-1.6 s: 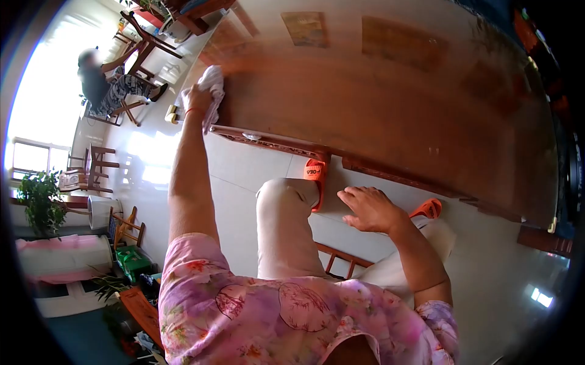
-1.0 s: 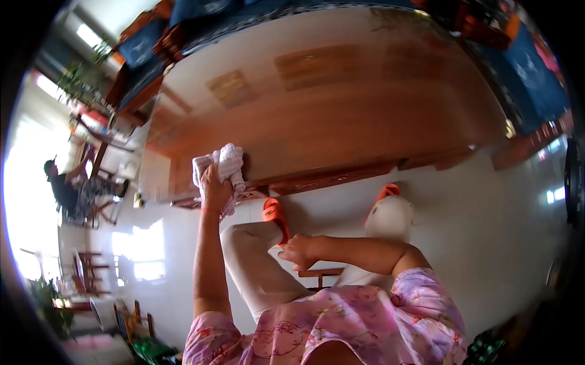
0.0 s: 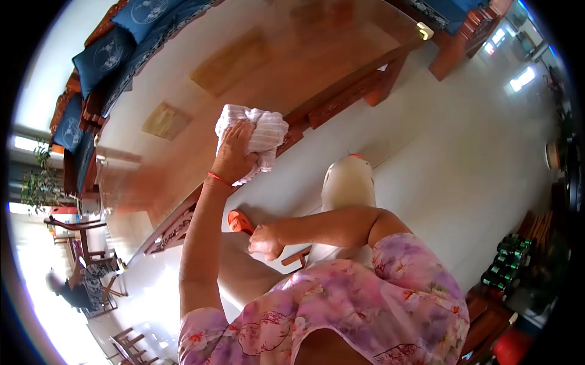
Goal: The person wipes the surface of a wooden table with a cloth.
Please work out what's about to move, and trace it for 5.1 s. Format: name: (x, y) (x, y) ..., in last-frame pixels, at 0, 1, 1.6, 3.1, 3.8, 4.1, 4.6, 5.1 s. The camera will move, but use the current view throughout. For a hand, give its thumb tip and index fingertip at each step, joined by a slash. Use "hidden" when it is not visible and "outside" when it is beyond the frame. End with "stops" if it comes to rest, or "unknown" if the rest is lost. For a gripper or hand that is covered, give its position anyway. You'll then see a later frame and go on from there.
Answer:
white cloth: (254, 137) (291, 91) (193, 144) (344, 34) (381, 5) (333, 46) outside outside
left hand: (249, 152)/(252, 125) (293, 114)/(299, 90) (198, 162)/(193, 138) (264, 115)/(255, 106) (262, 87)/(254, 93) (248, 83)/(232, 97) (246, 74)/(231, 90) (299, 203)/(277, 229)
right hand: (270, 256)/(262, 247) (242, 219)/(230, 205) (274, 239)/(281, 231) (326, 49)/(326, 33) (363, 10)/(372, 1) (327, 61)/(317, 44) outside outside

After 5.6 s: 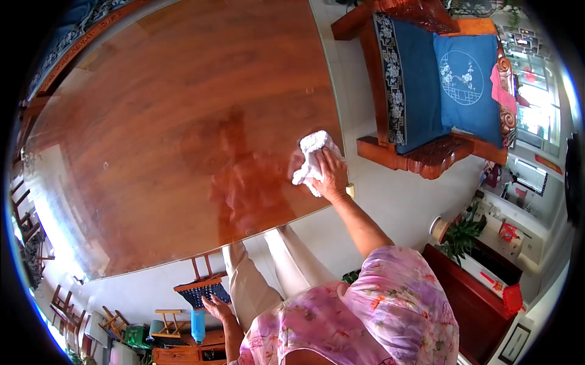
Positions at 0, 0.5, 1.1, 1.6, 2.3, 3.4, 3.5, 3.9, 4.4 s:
white cloth: (316, 161) (306, 69) (243, 82) (168, 89) (301, 146) (299, 61) (301, 60) (203, 76) (90, 169)
left hand: (211, 295)/(202, 296) (216, 296)/(209, 296) (216, 296)/(213, 296) (217, 297)/(215, 297) (215, 296)/(213, 296) (208, 300)/(207, 301) (205, 300)/(205, 301) (184, 300)/(186, 301) (183, 303)/(187, 302)
right hand: (311, 177)/(320, 152) (297, 67)/(308, 56) (232, 77)/(242, 71) (163, 89)/(161, 88) (294, 151)/(308, 133) (298, 67)/(307, 51) (299, 64)/(311, 52) (196, 80)/(203, 70) (89, 172)/(85, 166)

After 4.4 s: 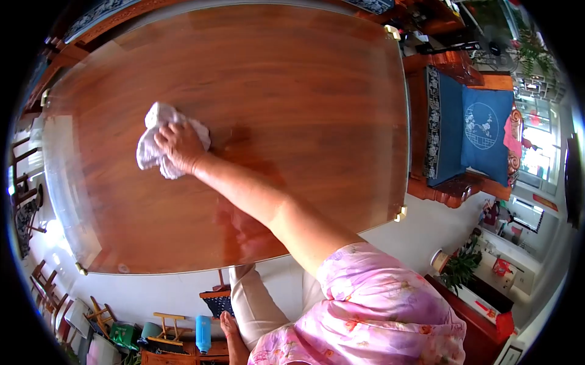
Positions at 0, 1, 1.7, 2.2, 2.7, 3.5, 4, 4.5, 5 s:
white cloth: (170, 140) (384, 101) (303, 91) (362, 143) (390, 112) (351, 218) (381, 222) (394, 201) (391, 195)
left hand: (225, 311)/(227, 310) (261, 287)/(238, 282) (264, 286)/(239, 282) (261, 285)/(237, 279) (264, 283)/(239, 277) (233, 293)/(213, 277) (237, 296)/(216, 277) (241, 298)/(221, 282) (246, 302)/(222, 289)
right hand: (166, 142)/(163, 133) (377, 97)/(389, 94) (300, 88)/(299, 83) (356, 144)/(365, 136) (381, 114)/(389, 108) (344, 224)/(352, 217) (376, 228)/(390, 218) (391, 205)/(402, 200) (390, 195)/(400, 194)

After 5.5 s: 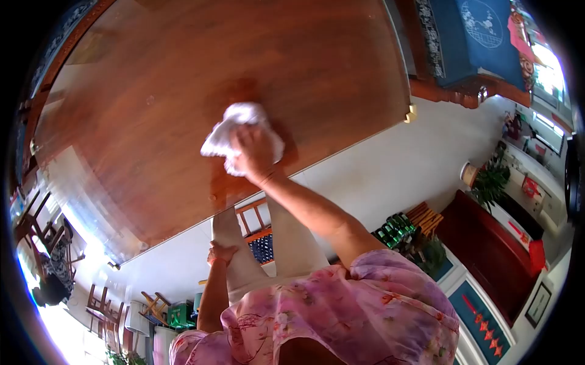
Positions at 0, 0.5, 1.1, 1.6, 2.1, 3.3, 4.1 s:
white cloth: (240, 137) (331, 76) (397, 76) (378, 102) (202, 199) (228, 110) (238, 15)
left hand: (238, 249)/(212, 243) (237, 248)/(208, 240) (239, 247)/(210, 237) (228, 250)/(202, 239) (212, 254)/(196, 245) (233, 246)/(206, 238) (236, 245)/(209, 240)
right hand: (235, 152)/(235, 132) (331, 78)/(335, 67) (387, 71)/(405, 62) (369, 104)/(383, 91) (203, 208)/(197, 198) (224, 117)/(217, 106) (239, 21)/(236, 10)

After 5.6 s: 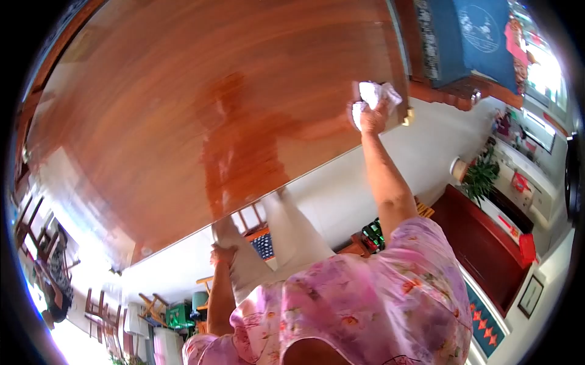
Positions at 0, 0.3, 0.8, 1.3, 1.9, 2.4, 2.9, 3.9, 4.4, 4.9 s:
white cloth: (374, 103) (316, 119) (156, 186) (302, 36) (348, 84) (167, 67) (89, 166) (351, 80) (186, 139) (153, 151)
left hand: (238, 249)/(213, 246) (228, 252)/(201, 248) unknown
right hand: (365, 104)/(383, 96) (305, 122)/(321, 106) (154, 198)/(144, 189) (298, 38)/(302, 23) (341, 84)/(361, 78) (161, 76)/(166, 51) (89, 169)/(83, 164) (339, 71)/(361, 71) (188, 150)/(181, 138) (149, 161)/(146, 158)

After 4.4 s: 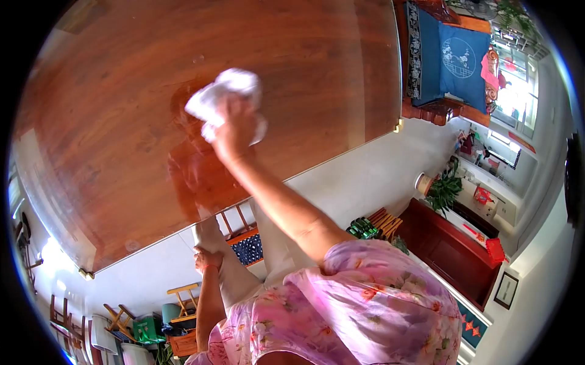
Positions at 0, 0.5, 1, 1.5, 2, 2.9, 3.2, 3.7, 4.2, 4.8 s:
white cloth: (227, 104) (181, 111) (343, 58) (264, 137) (220, 162) (395, 109) (385, 121) (325, 147) (169, 220) (376, 125)
left hand: (221, 254)/(192, 248) (222, 253)/(194, 248) (222, 253)/(193, 248) (205, 254)/(180, 246) (186, 241)/(174, 236) (181, 220)/(189, 217) (179, 220)/(188, 219) (179, 221)/(190, 220) (142, 240)/(152, 236) (142, 237)/(152, 237)
right hand: (223, 117)/(224, 101) (172, 122)/(171, 116) (335, 57)/(348, 48) (258, 150)/(266, 129) (215, 182)/(214, 162) (394, 110)/(403, 103) (380, 127)/(390, 116) (316, 160)/(328, 145) (168, 229)/(161, 222) (371, 119)/(380, 120)

